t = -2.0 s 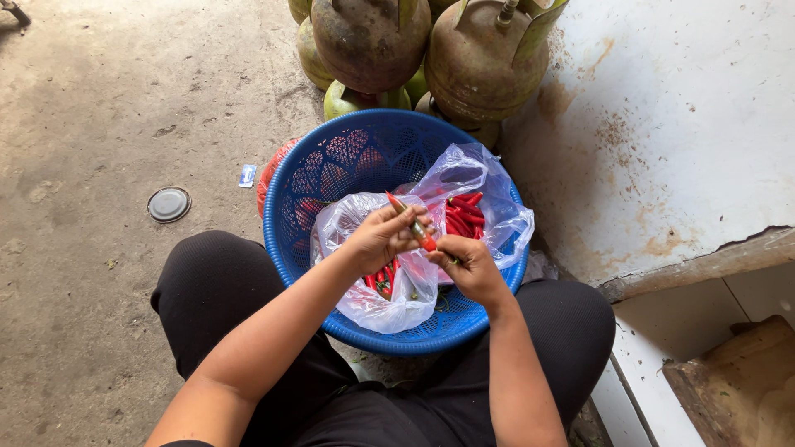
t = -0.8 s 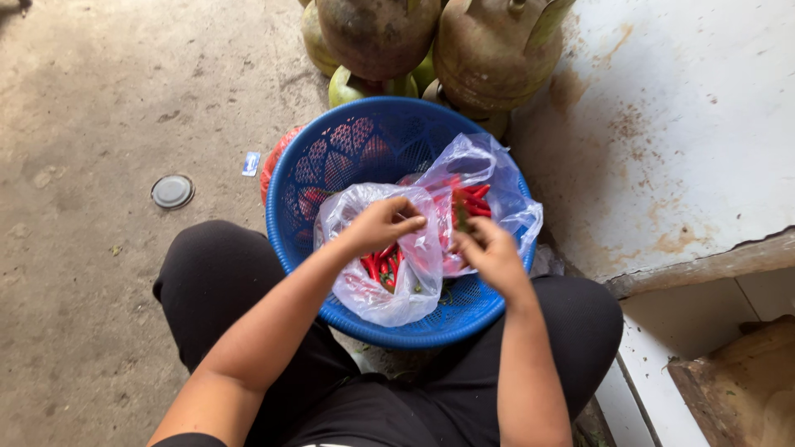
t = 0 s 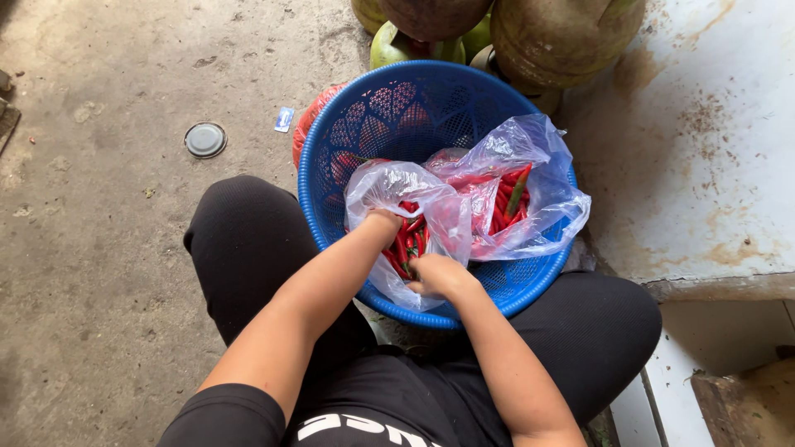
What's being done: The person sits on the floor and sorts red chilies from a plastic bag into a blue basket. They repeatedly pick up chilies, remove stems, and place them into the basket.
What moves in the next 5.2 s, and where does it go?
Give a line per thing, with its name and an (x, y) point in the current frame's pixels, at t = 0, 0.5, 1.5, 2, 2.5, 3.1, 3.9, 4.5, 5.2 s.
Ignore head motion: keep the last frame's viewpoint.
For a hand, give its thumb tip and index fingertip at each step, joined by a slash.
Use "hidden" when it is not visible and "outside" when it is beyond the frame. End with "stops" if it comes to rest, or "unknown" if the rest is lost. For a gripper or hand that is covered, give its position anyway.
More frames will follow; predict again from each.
handful of red chilies: hidden (407, 240) (436, 217) (441, 217) (444, 224) (449, 192) (433, 193) (440, 215) (438, 234)
left hand: (386, 245)/(396, 222) (391, 267)/(417, 245) (427, 229)/(430, 225) (448, 216)/(456, 198) (448, 210)/(462, 195) (450, 164)/(453, 159) (439, 157)/(439, 172) (456, 188)/(452, 196) (469, 192)/(476, 187)
right hand: (411, 288)/(414, 271) (418, 292)/(423, 278) (441, 240)/(469, 190) (443, 223)/(448, 219) (446, 221)/(450, 220) (465, 203)/(458, 206) (441, 238)/(443, 242) (477, 204)/(466, 223) (464, 213)/(463, 209)

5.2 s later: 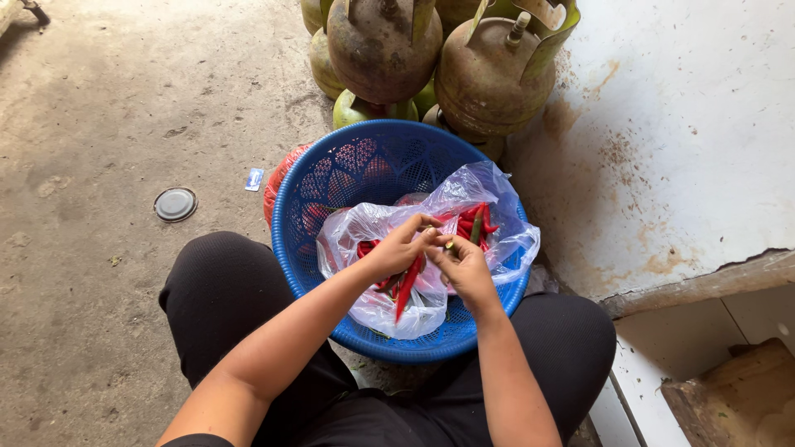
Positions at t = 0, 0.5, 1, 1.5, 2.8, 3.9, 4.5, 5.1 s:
handful of red chilies: (409, 273) (400, 278) (404, 272) (406, 274) (427, 250) (433, 237) (457, 241) (451, 238)
left hand: (434, 231)/(440, 226) (422, 220)/(438, 221) (421, 222)/(438, 225) (416, 220)/(434, 223) (440, 257)/(430, 253) (454, 223)/(442, 224) (459, 233)/(457, 210) (409, 278)/(402, 280)
right hand: (431, 250)/(430, 246) (425, 255)/(430, 256) (432, 243)/(433, 251) (436, 239)/(444, 250) (460, 230)/(457, 234) (456, 309)/(458, 298) (455, 293)/(463, 287) (455, 292)/(464, 289)

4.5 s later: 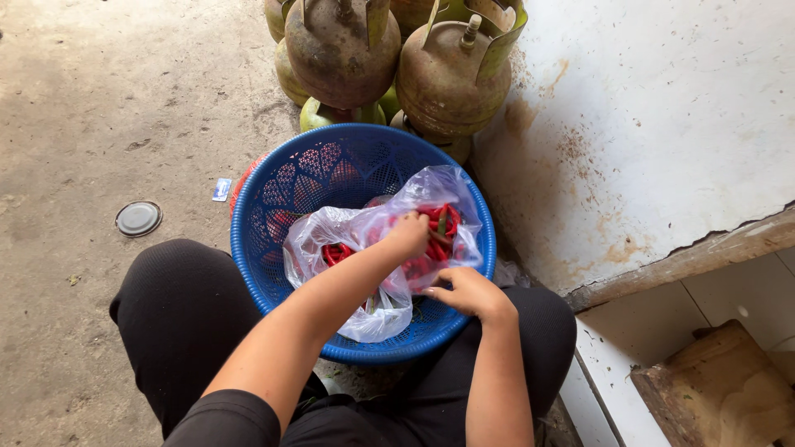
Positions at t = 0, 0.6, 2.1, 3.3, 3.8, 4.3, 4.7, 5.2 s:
handful of red chilies: hidden hidden (365, 288) (387, 261) (390, 268) (386, 282) (390, 274) (391, 256)
left hand: (432, 234)/(429, 212) (381, 281)/(375, 283) (360, 323)/(369, 300) (409, 261)/(400, 274) (413, 273)/(403, 284) (405, 303)/(395, 292) (403, 297)/(400, 287) (406, 263)/(416, 261)
right hand: (426, 294)/(435, 287) (426, 293)/(437, 289) (426, 292)/(435, 288) (415, 237)/(421, 243) (445, 225)/(436, 225) (413, 264)/(410, 266) (415, 255)/(417, 261) (449, 227)/(440, 232)

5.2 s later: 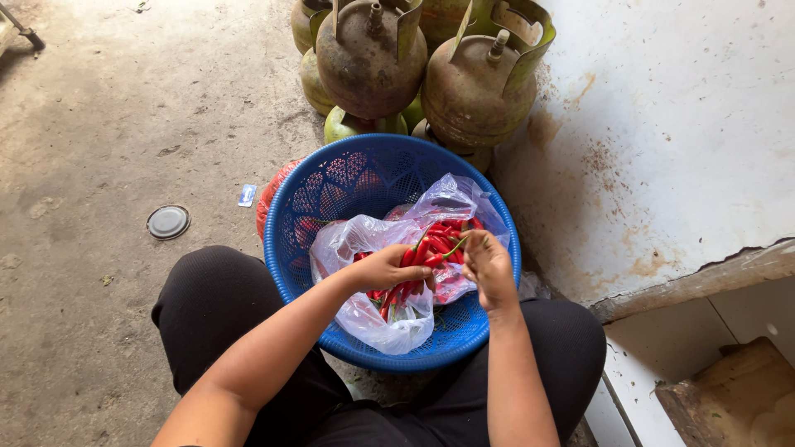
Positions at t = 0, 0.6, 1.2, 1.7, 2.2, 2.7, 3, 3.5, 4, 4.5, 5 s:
handful of red chilies: (414, 264) (417, 262) (412, 259) (404, 275) (395, 282) (404, 278) (439, 252) (442, 229) (437, 237) stops
left hand: (429, 271)/(439, 270) (429, 275)/(436, 271) (419, 271)/(425, 275) (413, 283)/(414, 275) (415, 277)/(413, 277) (430, 261)/(433, 270) (458, 236)/(465, 244) (447, 220)/(422, 201) (424, 235)/(426, 231) (367, 309)/(372, 300) (392, 303)/(402, 302)
right hand: (473, 236)/(463, 242) (449, 244)/(445, 255) (457, 242)/(444, 256) (418, 269)/(421, 270) (413, 264)/(428, 269) (503, 229)/(505, 246) (527, 229)/(527, 245) (501, 234)/(503, 244) (450, 300)/(455, 282) (414, 332)/(399, 330) (430, 342)/(404, 342)

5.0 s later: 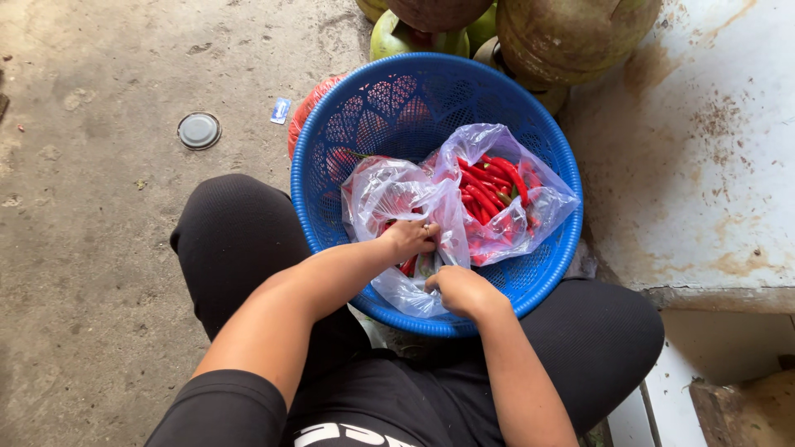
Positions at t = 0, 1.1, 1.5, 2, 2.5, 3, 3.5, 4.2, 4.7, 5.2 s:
handful of red and dark chilies: hidden (412, 240) (420, 238) (443, 191) (424, 160) (465, 201) (451, 192) (462, 196) (437, 176) (441, 189)
left hand: (420, 247)/(431, 248) (417, 238)/(433, 234) (423, 243)/(436, 230) (449, 199)/(430, 204) (438, 149)/(452, 157) (468, 216)/(462, 210) (463, 191)/(448, 215) (471, 213)/(467, 212) (450, 165)/(457, 176) (446, 164)/(467, 184)
right hand: (454, 296)/(428, 291) (461, 287)/(437, 280) (463, 283)/(439, 276) (467, 247)/(471, 232) (491, 203)/(490, 218) (459, 228)/(461, 231) (469, 235)/(467, 249) (503, 207)/(492, 230) (462, 216)/(465, 225) (458, 216)/(459, 223)

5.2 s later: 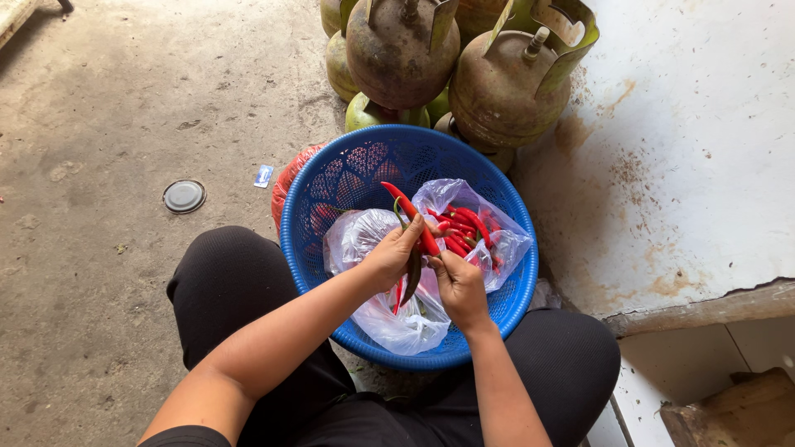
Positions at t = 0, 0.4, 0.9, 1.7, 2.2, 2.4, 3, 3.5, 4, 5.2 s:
lilac translucent plastic bag: (470, 235) (470, 235) (470, 235) (470, 235) (470, 235) (470, 235) (470, 235) (459, 240) (451, 240) (463, 227)
handful of red and dark chilies: (415, 236) (418, 240) (413, 232) (432, 246) (426, 243) (439, 255) (446, 216) (447, 221) (447, 221) hidden
left hand: (418, 214)/(437, 231) (415, 215)/(452, 224) (423, 220)/(438, 230) (429, 263)/(426, 242) (440, 250)/(439, 251) (467, 234)/(469, 247) (460, 185)/(434, 203) (447, 222)/(433, 209) (412, 232)/(413, 219) (354, 292)/(356, 284)
right hand: (431, 259)/(433, 265) (432, 267)/(430, 269) (436, 269)/(421, 272) (437, 252)/(430, 256) (518, 236)/(510, 251) (534, 237)/(527, 247) (542, 238)/(530, 250) (457, 302)/(462, 294) (480, 239)/(485, 234) (400, 311)/(397, 296)

